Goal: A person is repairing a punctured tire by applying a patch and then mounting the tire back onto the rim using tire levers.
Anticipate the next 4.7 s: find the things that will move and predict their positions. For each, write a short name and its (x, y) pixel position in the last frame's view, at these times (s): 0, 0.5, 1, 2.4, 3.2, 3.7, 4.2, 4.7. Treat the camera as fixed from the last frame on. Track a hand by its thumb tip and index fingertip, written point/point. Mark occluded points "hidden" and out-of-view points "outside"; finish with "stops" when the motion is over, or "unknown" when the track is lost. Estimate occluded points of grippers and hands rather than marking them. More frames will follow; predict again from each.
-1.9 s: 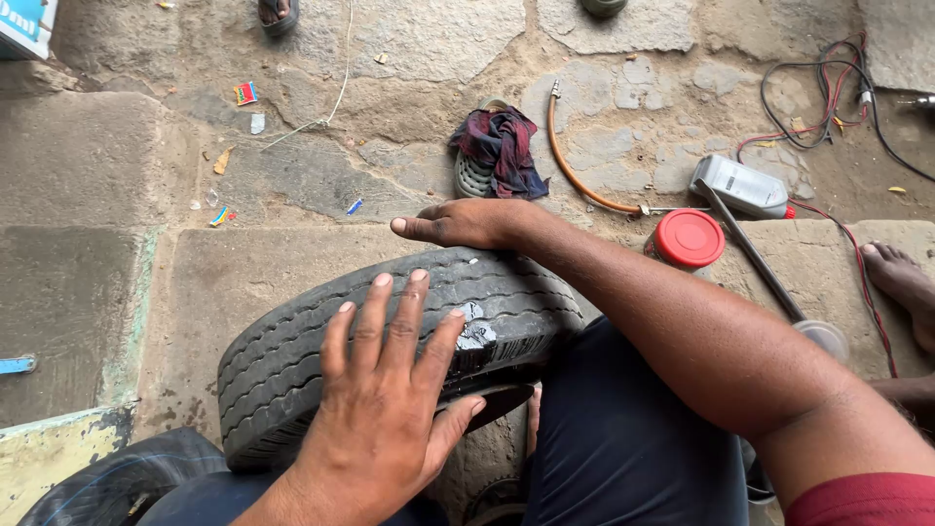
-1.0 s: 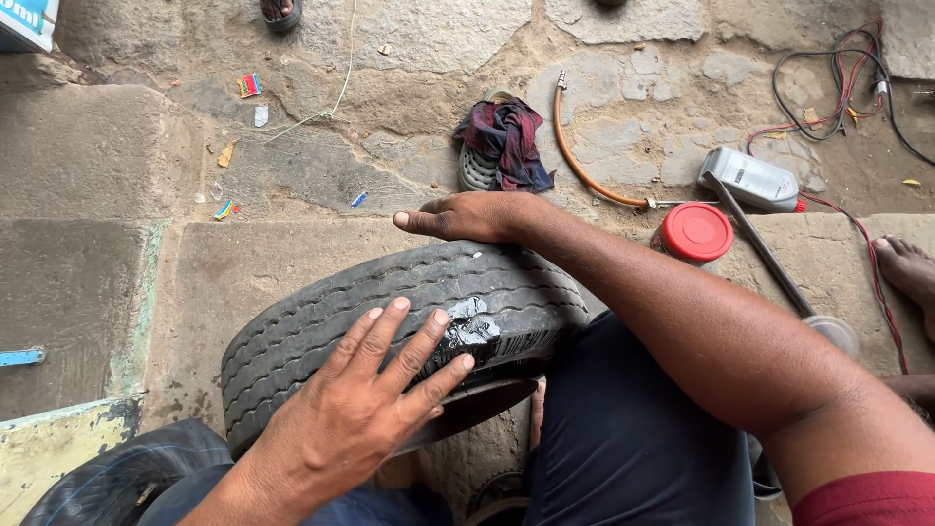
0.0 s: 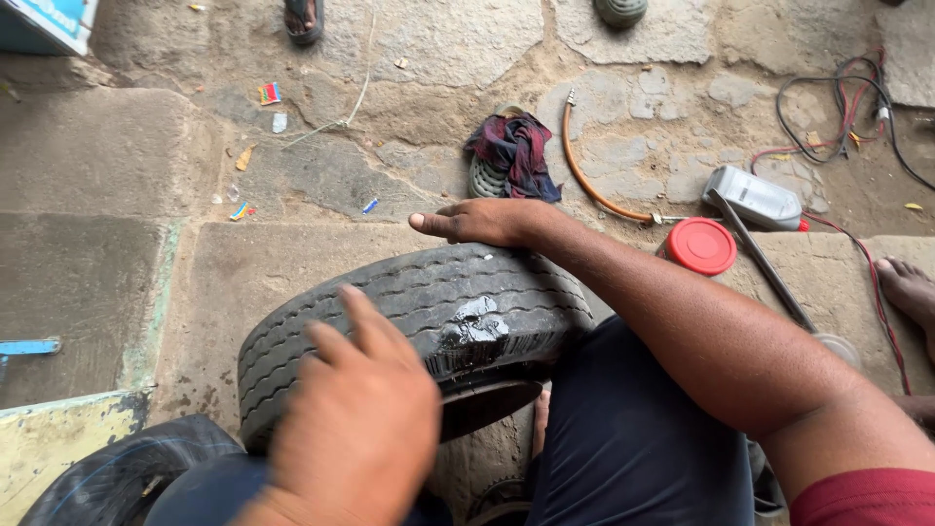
left hand: (380, 374)/(357, 314) (375, 233)/(356, 285) (373, 236)/(347, 293) (375, 247)/(348, 287) stops
right hand: (414, 223)/(433, 224) (405, 215)/(428, 236) (404, 221)/(430, 255) (410, 218)/(436, 253) stops

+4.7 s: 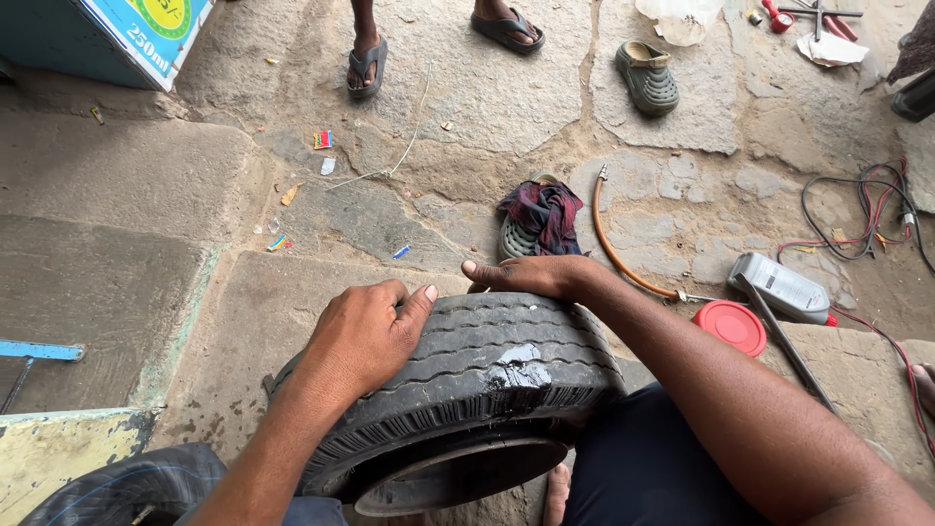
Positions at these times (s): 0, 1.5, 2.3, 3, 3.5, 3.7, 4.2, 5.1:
black tire on metal rim: (451, 403) (459, 408) (454, 398) (461, 405) (440, 432) stops
left hand: (432, 293)/(398, 327) (423, 295)/(394, 321) (417, 273)/(402, 293) (407, 256)/(393, 282) (399, 268)/(382, 298) stops
right hand: (466, 268)/(476, 297) (490, 234)/(488, 276) (511, 268)/(486, 276) (488, 282)/(481, 322) (458, 352)/(468, 344) (461, 354)/(467, 348) (459, 353)/(461, 353) (457, 352)/(457, 354)

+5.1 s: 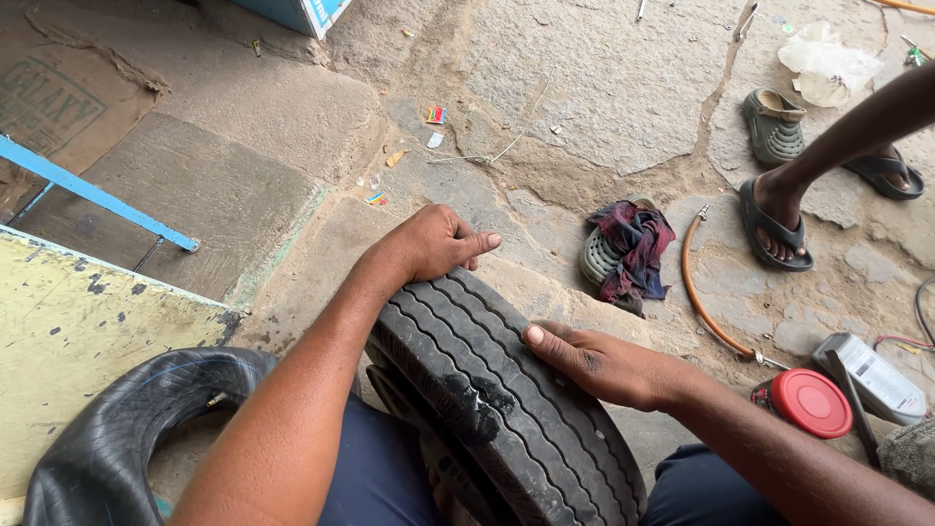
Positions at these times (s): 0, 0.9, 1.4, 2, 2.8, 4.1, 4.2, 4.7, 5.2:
black tire on metal rim: (497, 402) (496, 385) (488, 370) (481, 390) (472, 394) (498, 364) stops
left hand: (498, 243)/(468, 267) (500, 244)/(468, 268) (500, 243)/(469, 267) (501, 251)/(468, 261) (515, 270)/(503, 264) (518, 243)/(495, 235) (521, 246)/(492, 239) (506, 254)/(478, 237) (506, 249)/(474, 235)
right hand: (537, 331)/(526, 337) (535, 332)/(528, 331) (534, 328)/(526, 332) (529, 409)/(489, 334) (517, 380)/(481, 362) (581, 373)/(553, 260) (592, 375)/(560, 257) (611, 317)/(610, 221) (566, 313)/(584, 232)

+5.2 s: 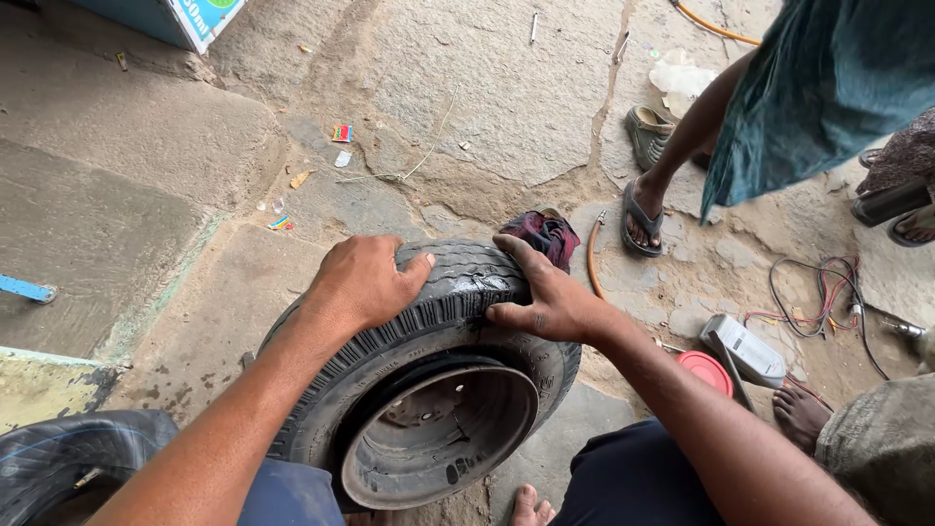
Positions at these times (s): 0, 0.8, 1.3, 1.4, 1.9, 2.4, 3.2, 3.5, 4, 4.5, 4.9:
black tire on metal rim: (430, 377) (433, 333) (425, 352) (426, 370) (422, 374) (422, 373) (427, 342) (464, 316) (469, 319) (458, 327) (452, 336)
left hand: (427, 260)/(393, 248) (420, 257)/(389, 241) (414, 264)/(384, 248) (415, 265)/(385, 253) (416, 257)/(388, 245) (417, 255)/(386, 243) (414, 262)/(383, 245) (437, 266)/(408, 241) (447, 274)/(414, 246) (448, 277)/(415, 252) (451, 279)/(419, 252)
right hand: (491, 317)/(501, 238) (489, 316)/(500, 227) (500, 313)/(499, 234) (502, 319)/(500, 240) (496, 327)/(500, 236) (482, 319)/(498, 239) (515, 256)/(505, 226) (505, 247)/(501, 228) (504, 257)/(486, 249) (513, 273)/(483, 250) (523, 279)/(487, 252)

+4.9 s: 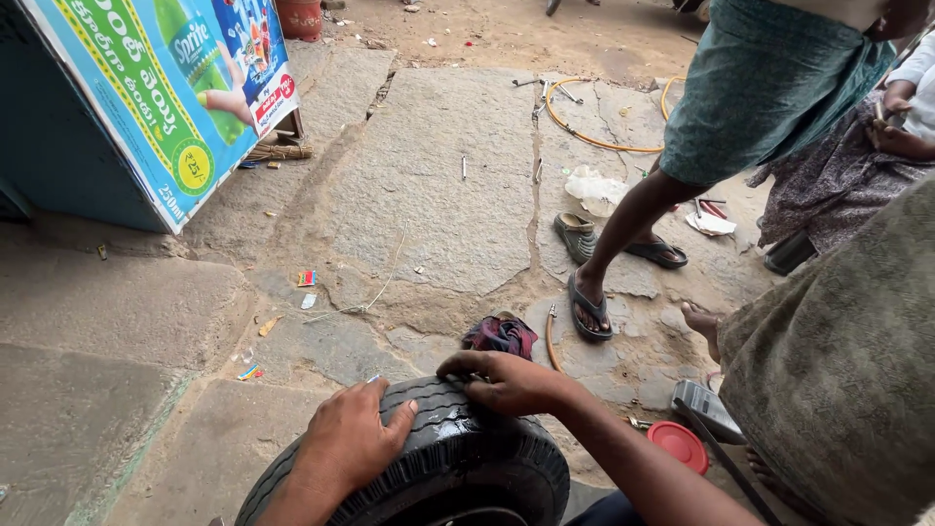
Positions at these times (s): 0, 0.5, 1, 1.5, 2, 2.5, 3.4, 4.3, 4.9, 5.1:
black tire on metal rim: (419, 460) (421, 463) (421, 465) (420, 467) (419, 470) (420, 471) (419, 471) (415, 483) stops

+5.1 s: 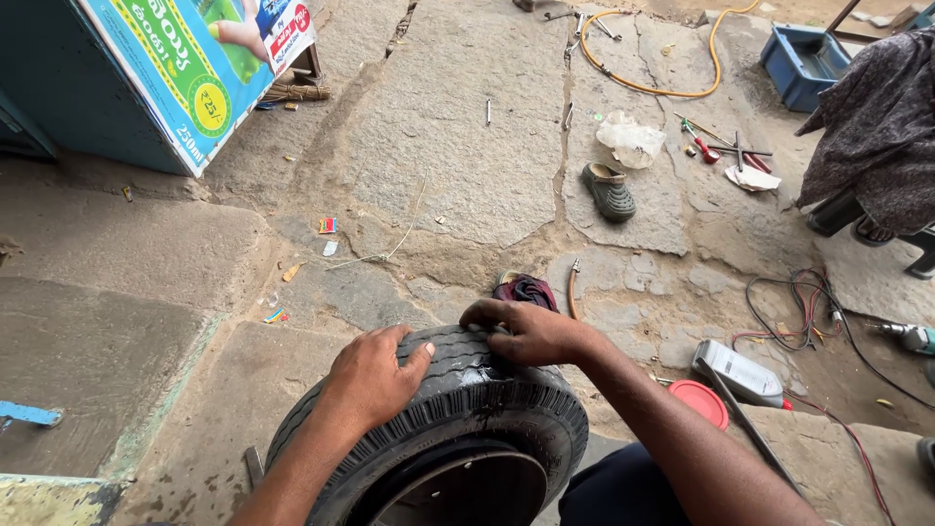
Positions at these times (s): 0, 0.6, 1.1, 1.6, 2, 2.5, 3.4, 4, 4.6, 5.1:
black tire on metal rim: (434, 431) (431, 427) (434, 427) (427, 423) (430, 418) (460, 386) (481, 389) stops
left hand: (426, 349)/(400, 332) (424, 351)/(399, 335) (423, 348)/(401, 334) (443, 345)/(427, 324) (445, 352)/(419, 350) (442, 344)/(421, 350) (440, 352)/(426, 354) (440, 350)/(422, 348) stops
right hand: (494, 345)/(462, 321) (494, 346)/(462, 322) (487, 347)/(462, 326) (479, 352)/(461, 329) (477, 363)/(459, 343) (461, 349)/(461, 344) (460, 343)/(461, 343) stops

